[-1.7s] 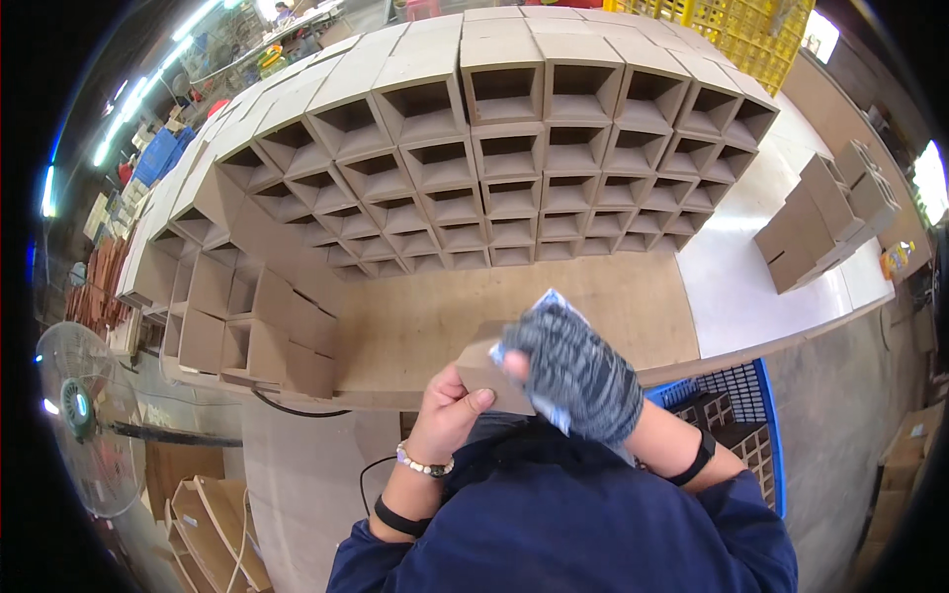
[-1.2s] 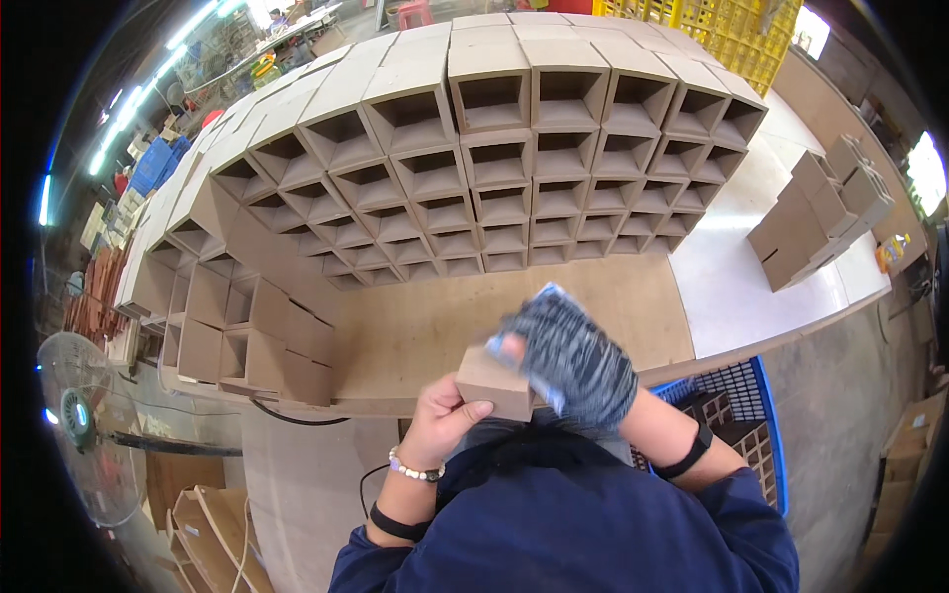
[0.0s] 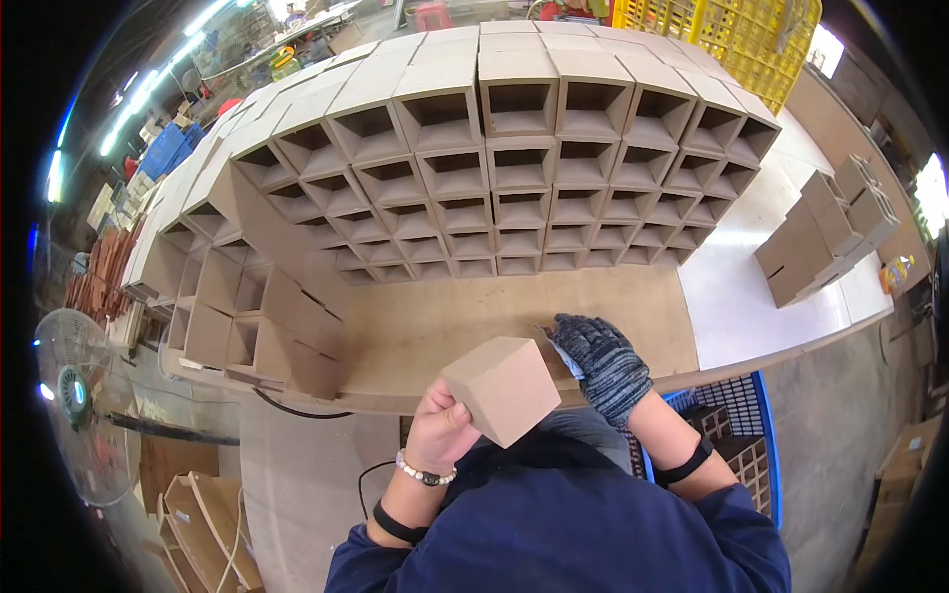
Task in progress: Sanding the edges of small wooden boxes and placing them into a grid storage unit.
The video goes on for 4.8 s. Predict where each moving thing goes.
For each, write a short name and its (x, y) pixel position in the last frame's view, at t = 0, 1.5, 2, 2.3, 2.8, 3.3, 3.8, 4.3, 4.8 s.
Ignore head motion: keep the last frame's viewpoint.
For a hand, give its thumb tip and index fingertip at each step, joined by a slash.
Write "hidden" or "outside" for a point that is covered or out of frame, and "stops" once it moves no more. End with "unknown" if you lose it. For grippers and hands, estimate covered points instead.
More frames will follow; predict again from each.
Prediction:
small wooden box: (503, 390) (527, 370) (567, 326) (563, 322) (809, 224) (850, 168) hidden hidden hidden
sandpaper sheet: (565, 351) (628, 304) (564, 365) (545, 357) (727, 274) (826, 161) (822, 174) (818, 187) (747, 265)
left hand: (461, 412)/(482, 365) (529, 402)/(529, 372) (538, 352)/(545, 331) (494, 352)/(491, 329) (462, 368)/(453, 343) (430, 375)/(424, 361) (411, 387)/(402, 377) (219, 377)/(196, 367) (206, 335)/(186, 338)
right hand: (572, 355)/(549, 321) (642, 336)/(625, 286) (579, 385)/(545, 361) (552, 370)/(535, 345) (740, 271)/(731, 241) (842, 173)/(837, 158) (822, 172)/(825, 163) (803, 183)/(812, 165) (774, 270)/(793, 241)

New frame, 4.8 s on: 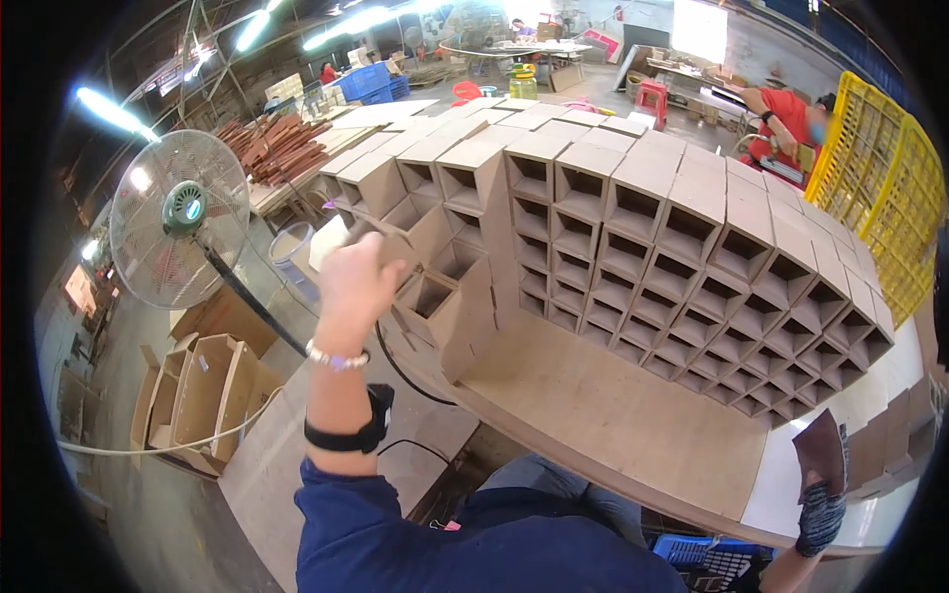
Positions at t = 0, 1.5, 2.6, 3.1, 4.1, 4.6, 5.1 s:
small wooden box: (377, 249) (620, 437) (615, 427) (624, 437) (622, 443) (624, 437) (614, 432)
sandpaper sheet: (821, 452) (649, 447) (639, 448) (673, 433) (704, 418) (663, 438) (636, 453)
left hand: (396, 264)/(375, 253) (616, 473)/(615, 464) (620, 464)/(613, 460) (620, 468)/(613, 466) (618, 451)/(621, 438) (618, 469)/(621, 449) (618, 472)/(618, 455)
right hand: (838, 464)/(863, 445) (642, 445)/(649, 423) (627, 448)/(625, 420) (662, 429)/(669, 411) (681, 432)/(692, 405) (654, 436)/(665, 414) (630, 452)/(635, 420)

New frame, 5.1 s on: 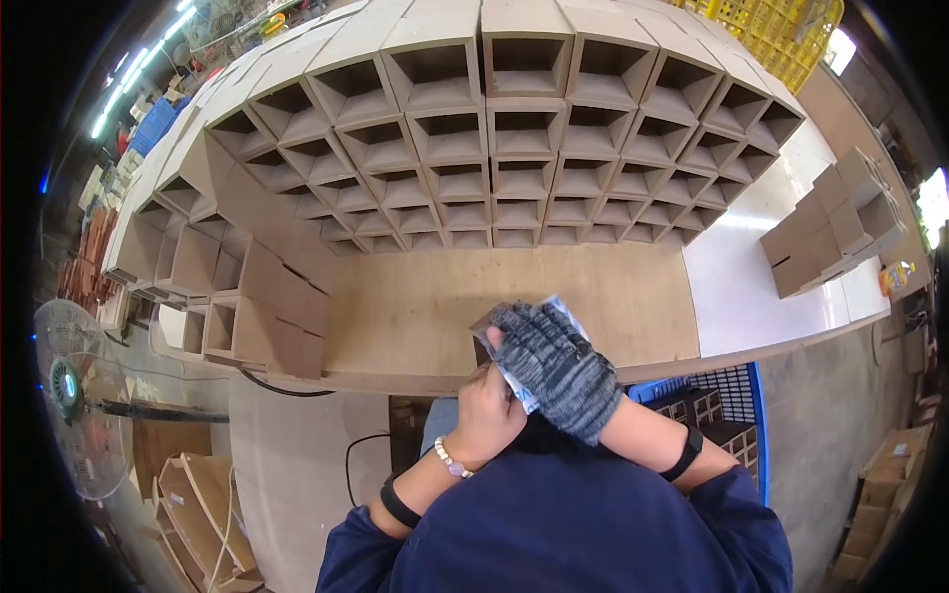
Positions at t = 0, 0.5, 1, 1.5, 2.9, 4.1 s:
small wooden box: (498, 338) (518, 342) (514, 345) (498, 345) stops
sandpaper sheet: (534, 350) (562, 310) (559, 314) (530, 350) (541, 339) (526, 348)
left hand: (528, 377)/(516, 361) (531, 381)/(523, 376) (530, 380)/(518, 380) (528, 381)/(520, 379) (524, 380)/(515, 361) (525, 381)/(518, 362)
right hand: (527, 352)/(511, 314) (548, 325)/(538, 298) (545, 323)/(533, 294) (517, 357)/(501, 328) (522, 341)/(510, 308) (524, 347)/(507, 318)

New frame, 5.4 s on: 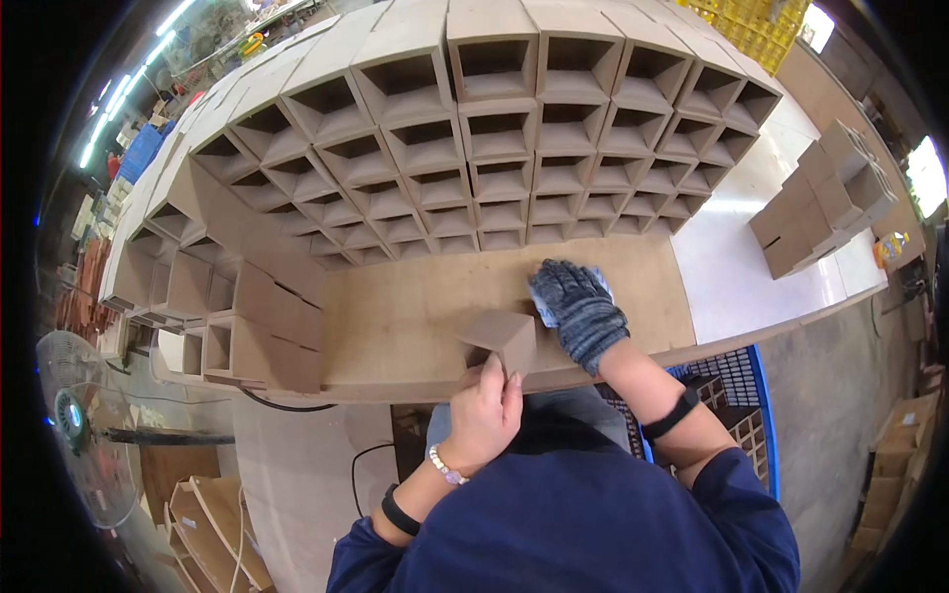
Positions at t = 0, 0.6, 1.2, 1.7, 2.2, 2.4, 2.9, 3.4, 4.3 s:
small wooden box: (498, 342) hidden hidden hidden (487, 352) (474, 363) (500, 357) (484, 344) (478, 348)
sandpaper sheet: (560, 295) (504, 351) (502, 298) (491, 326) (573, 288) (531, 354) (555, 317) (522, 343) (516, 336)
left hand: (516, 382)/(502, 356) (497, 394)/(498, 372) (469, 368)/(464, 356) (470, 363)/(462, 350) (499, 385)/(488, 384) (512, 387)/(498, 385) (514, 391)/(500, 363) (509, 379)/(498, 355) (500, 378)/(487, 354)
right hand: (531, 307)/(525, 278) (480, 360)/(479, 341) (475, 306)/(478, 299) (465, 331)/(467, 326) (559, 293)/(549, 262) (514, 366)/(497, 346) (537, 323)/(527, 301) (523, 348)/(496, 309) (505, 344)/(495, 321)

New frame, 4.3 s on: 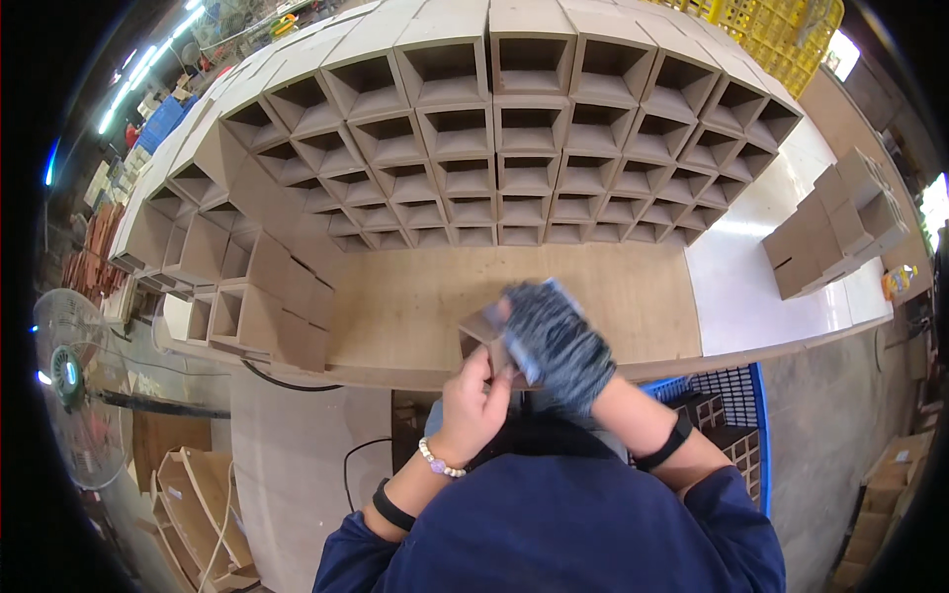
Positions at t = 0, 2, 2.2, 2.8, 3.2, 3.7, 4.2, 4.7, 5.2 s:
small wooden box: (488, 338) (481, 325) (490, 328) (479, 325) (483, 328) (489, 348) (493, 361) (489, 338) (508, 329)
sandpaper sheet: (526, 329) (518, 341) (548, 311) (529, 332) (530, 316) (561, 322) (545, 348) (569, 318) (587, 285)
left hand: (508, 370)/(497, 345) (471, 345)/(477, 320) (465, 354)/(471, 334) (474, 356)/(482, 323) (474, 365)/(484, 326) (472, 346)/(490, 336) (462, 335)/(495, 342) (433, 313)/(471, 304) (458, 335)/(475, 318)
right hand: (515, 336)/(507, 313) (524, 351)/(504, 305) (542, 306)/(533, 273) (516, 349)/(494, 308) (526, 328)/(511, 293) (559, 349)/(525, 323) (543, 370)/(507, 353) (571, 328)/(543, 289) (601, 304)/(582, 262)

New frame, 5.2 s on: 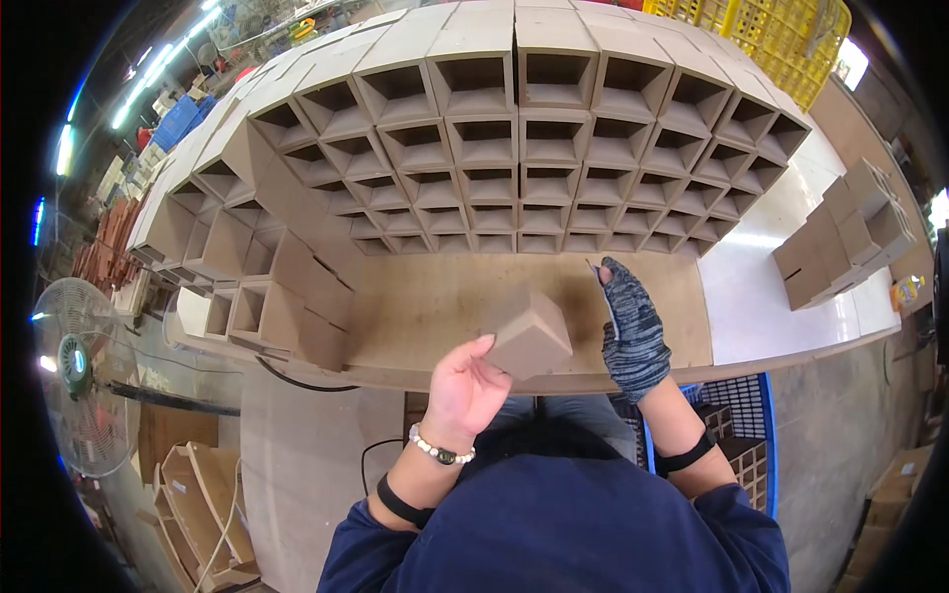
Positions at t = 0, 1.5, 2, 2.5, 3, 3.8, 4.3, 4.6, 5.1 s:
small wooden box: (528, 334) (509, 345) (529, 367) (526, 358) (531, 362) (531, 372) (507, 334) (500, 351) (501, 370)
sandpaper sheet: (603, 294) (563, 336) (581, 326) (576, 325) (564, 324) (534, 355) (536, 358) (572, 340) (554, 331)
left hand: (479, 339)/(496, 322) (535, 366)/(525, 372) (539, 388)/(533, 386) (537, 388)/(530, 386) (538, 384)/(535, 377) (547, 390)/(539, 384) (519, 368)/(522, 358) (444, 323)/(487, 316) (474, 330)/(499, 334)
right hand: (616, 312)/(599, 271) (549, 365)/(526, 330) (559, 356)/(539, 327) (565, 347)/(544, 314) (575, 340)/(549, 303) (547, 365)/(526, 338) (560, 353)/(528, 307) (568, 356)/(541, 324) (549, 365)/(516, 333)

